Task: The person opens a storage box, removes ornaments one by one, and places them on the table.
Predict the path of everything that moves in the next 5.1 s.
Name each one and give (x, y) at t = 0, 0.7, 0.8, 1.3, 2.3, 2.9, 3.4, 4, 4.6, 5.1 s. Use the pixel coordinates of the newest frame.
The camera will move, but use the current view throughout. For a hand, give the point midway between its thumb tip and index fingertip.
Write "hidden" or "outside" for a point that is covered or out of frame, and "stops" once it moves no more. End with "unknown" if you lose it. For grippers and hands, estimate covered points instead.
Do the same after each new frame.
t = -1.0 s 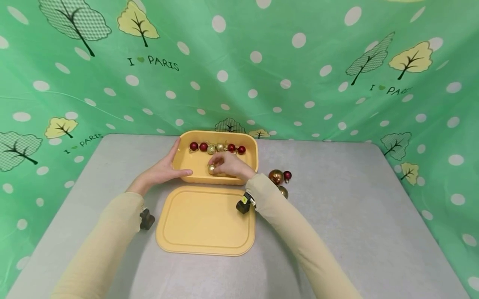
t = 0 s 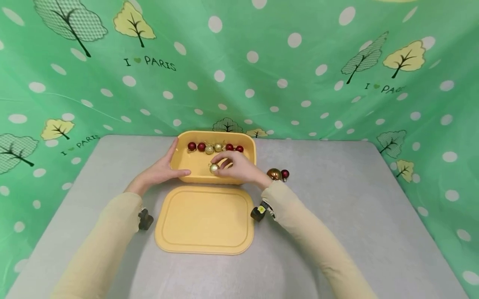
small smooth gold ornament: (214, 168) (234, 171) (239, 171) (264, 176) (290, 189) (288, 194) stops
right hand: (209, 169) (231, 171) (236, 172) (261, 176) (289, 191) (287, 195) (290, 185) (276, 168) (250, 152) (230, 151)

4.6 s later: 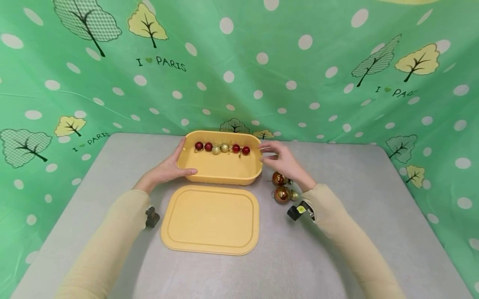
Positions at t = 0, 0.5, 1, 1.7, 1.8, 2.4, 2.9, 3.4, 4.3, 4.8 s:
small red ornament: (245, 150) (245, 150) (244, 151) (240, 149) (241, 149) (235, 151) (231, 150) (232, 152) (269, 164) (290, 173)
right hand: (257, 153) (238, 151) (232, 149) (230, 147) (231, 147) (227, 153) (224, 150) (226, 152) (264, 164) (286, 173)

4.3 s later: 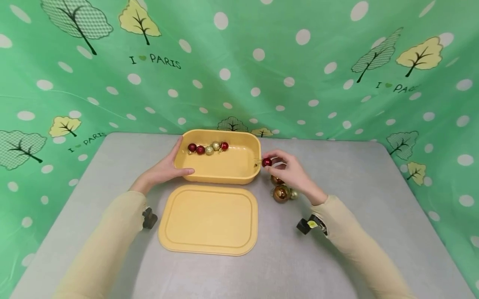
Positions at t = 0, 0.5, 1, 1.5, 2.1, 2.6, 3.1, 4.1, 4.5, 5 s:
small red ornament: (266, 163) (288, 172) (302, 182) (307, 188) (303, 193) stops
right hand: (262, 163) (284, 172) (298, 183) (304, 190) (301, 194) (303, 191) (293, 174) (242, 160) (230, 155) (222, 147)

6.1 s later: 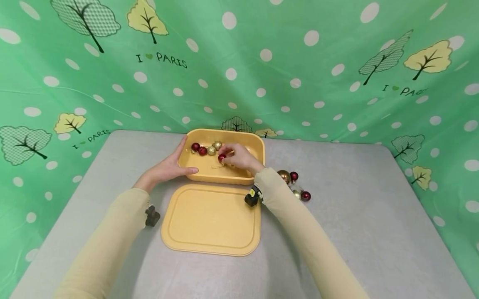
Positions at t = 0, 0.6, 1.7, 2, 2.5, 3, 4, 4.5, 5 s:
small red ornament: (222, 158) (226, 154) (260, 158) (274, 162) (293, 171) (303, 175) stops
right hand: (217, 159) (220, 155) (254, 159) (269, 162) (290, 172) (299, 176) (301, 177) (304, 169) (280, 161)

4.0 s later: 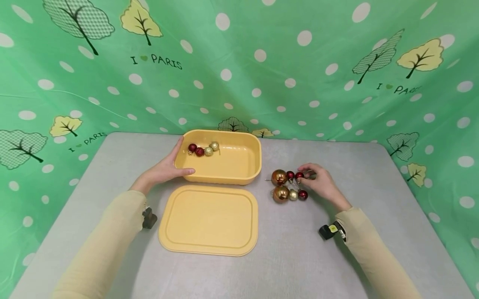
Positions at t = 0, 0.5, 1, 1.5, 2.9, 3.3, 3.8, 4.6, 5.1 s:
right hand: (298, 176) (300, 168) (276, 161) (256, 157) (210, 154) (205, 151) (202, 155) (200, 158) (209, 158)

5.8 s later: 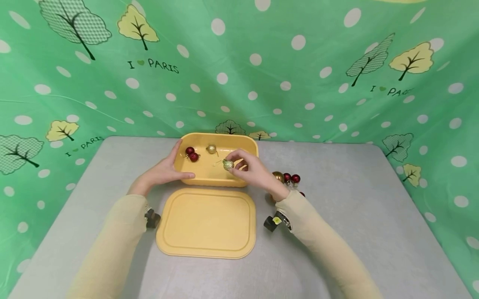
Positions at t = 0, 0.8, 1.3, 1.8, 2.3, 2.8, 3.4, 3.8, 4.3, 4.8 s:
small glittery gold ornament: (228, 165) (259, 174) (286, 177) (306, 183) (308, 192) (307, 196) (307, 196) (307, 196) hidden hidden
right hand: (225, 166) (256, 175) (285, 177) (304, 184) (308, 193) (307, 198) (306, 196) (306, 185) (275, 172) (243, 170)

